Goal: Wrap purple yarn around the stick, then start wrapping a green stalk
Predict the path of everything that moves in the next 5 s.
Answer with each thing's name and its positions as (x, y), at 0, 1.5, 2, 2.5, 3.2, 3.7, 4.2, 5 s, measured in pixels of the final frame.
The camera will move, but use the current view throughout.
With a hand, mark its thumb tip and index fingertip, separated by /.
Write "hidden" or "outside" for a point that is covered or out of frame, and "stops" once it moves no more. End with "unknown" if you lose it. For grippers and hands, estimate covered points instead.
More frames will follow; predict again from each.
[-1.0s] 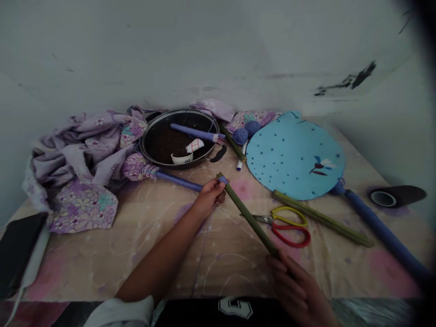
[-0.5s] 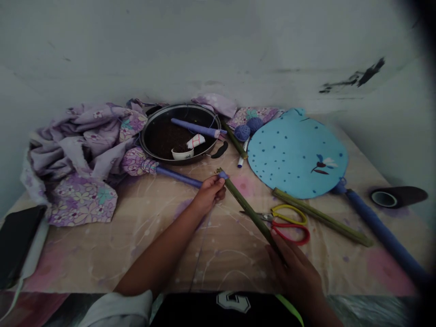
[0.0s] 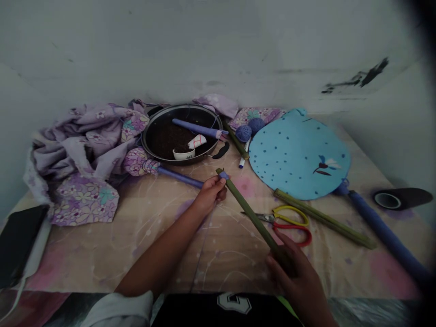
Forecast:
green stalk with purple yarn wound near its tip: (254, 219) (259, 212) (259, 204) (261, 203) (260, 202) (263, 204) (259, 202) (255, 202)
right hand: (271, 255)/(268, 237) (285, 249)/(285, 234) (288, 239)/(288, 225) (303, 228)/(299, 252) (296, 231)/(299, 226) (309, 221)/(304, 252) (289, 234)/(296, 222) (284, 236)/(287, 223)

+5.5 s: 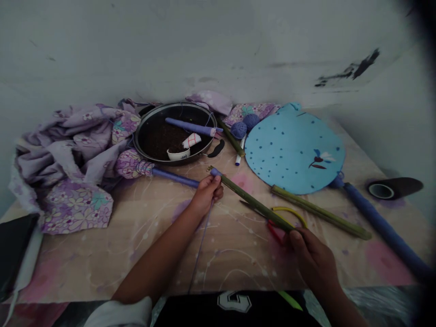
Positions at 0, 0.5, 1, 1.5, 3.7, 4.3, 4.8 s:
green stalk with purple yarn wound near its tip: (252, 201) (251, 205) (254, 206) (249, 203) (249, 201) (241, 201) (244, 201)
right hand: (291, 230)/(286, 239) (277, 241)/(280, 228) (279, 238)/(286, 225) (274, 238)/(278, 223) (276, 235)/(281, 223) (276, 236)/(281, 226) (272, 239)/(275, 228)

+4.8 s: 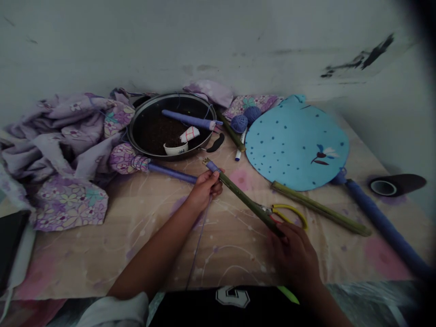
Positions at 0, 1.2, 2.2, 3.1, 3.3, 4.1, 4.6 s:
green stalk with purple yarn wound near its tip: (244, 198) (246, 199) (246, 202) (248, 198) (246, 197) (245, 199) (243, 214)
left hand: (221, 174)/(224, 174) (221, 173)/(224, 174) (223, 175)/(225, 177) (224, 177)/(227, 178) (224, 177)/(228, 179) (223, 176)/(226, 177) (235, 187)/(240, 187)
right hand: (271, 236)/(274, 225) (277, 236)/(283, 216) (273, 237)/(273, 226) (278, 232)/(278, 221) (281, 227)/(280, 230) (279, 226)/(271, 248) (235, 193)/(231, 185)

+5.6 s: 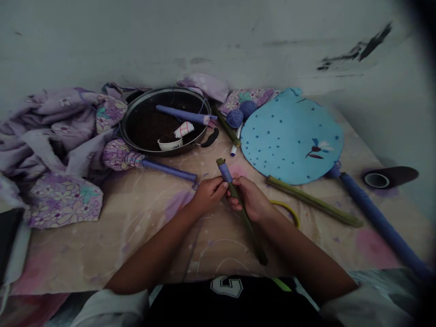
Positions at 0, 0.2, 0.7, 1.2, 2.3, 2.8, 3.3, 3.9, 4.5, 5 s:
left hand: (227, 184)/(228, 193) (227, 183)/(226, 194) (225, 179)/(226, 180) (230, 186)/(227, 183) (229, 183)/(225, 185) (230, 190)/(219, 196) (231, 183)/(222, 187) (233, 186)/(229, 181) stops

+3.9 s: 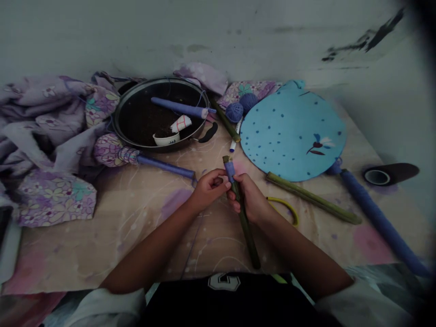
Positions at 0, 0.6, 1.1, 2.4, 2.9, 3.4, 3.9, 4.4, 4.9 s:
left hand: (232, 183)/(228, 178) (229, 180)/(225, 182) (229, 180)/(227, 180) (220, 181)/(219, 180) (221, 178)/(219, 172) (220, 181)/(219, 171) (220, 180)/(219, 173) (220, 181)/(220, 171) (220, 182)/(222, 174)
right hand: (234, 177)/(230, 186) (231, 180)/(227, 189) (230, 178)/(226, 188) (225, 184)/(224, 185) (229, 179)/(225, 181) (226, 182)/(225, 186) (225, 185)/(225, 187) (223, 185)/(227, 183) (223, 189)/(226, 187)

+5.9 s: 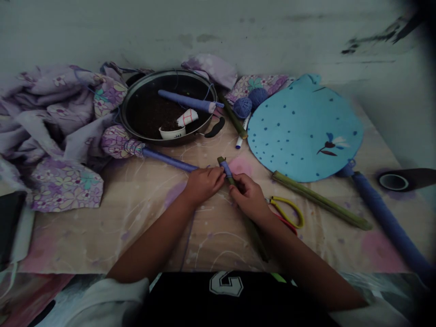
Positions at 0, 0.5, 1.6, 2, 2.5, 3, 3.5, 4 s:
green stalk with purple yarn wound near its tip: (243, 208) (243, 207) (239, 207) (241, 209) (240, 208) (242, 201) (246, 198) (247, 198)
right hand: (230, 187)/(229, 182) (231, 186)/(231, 181) (231, 188)/(227, 181) (232, 189)/(228, 179) (232, 189)/(228, 181) (237, 182)/(235, 172) (242, 179)/(241, 167) (242, 180)/(241, 166)

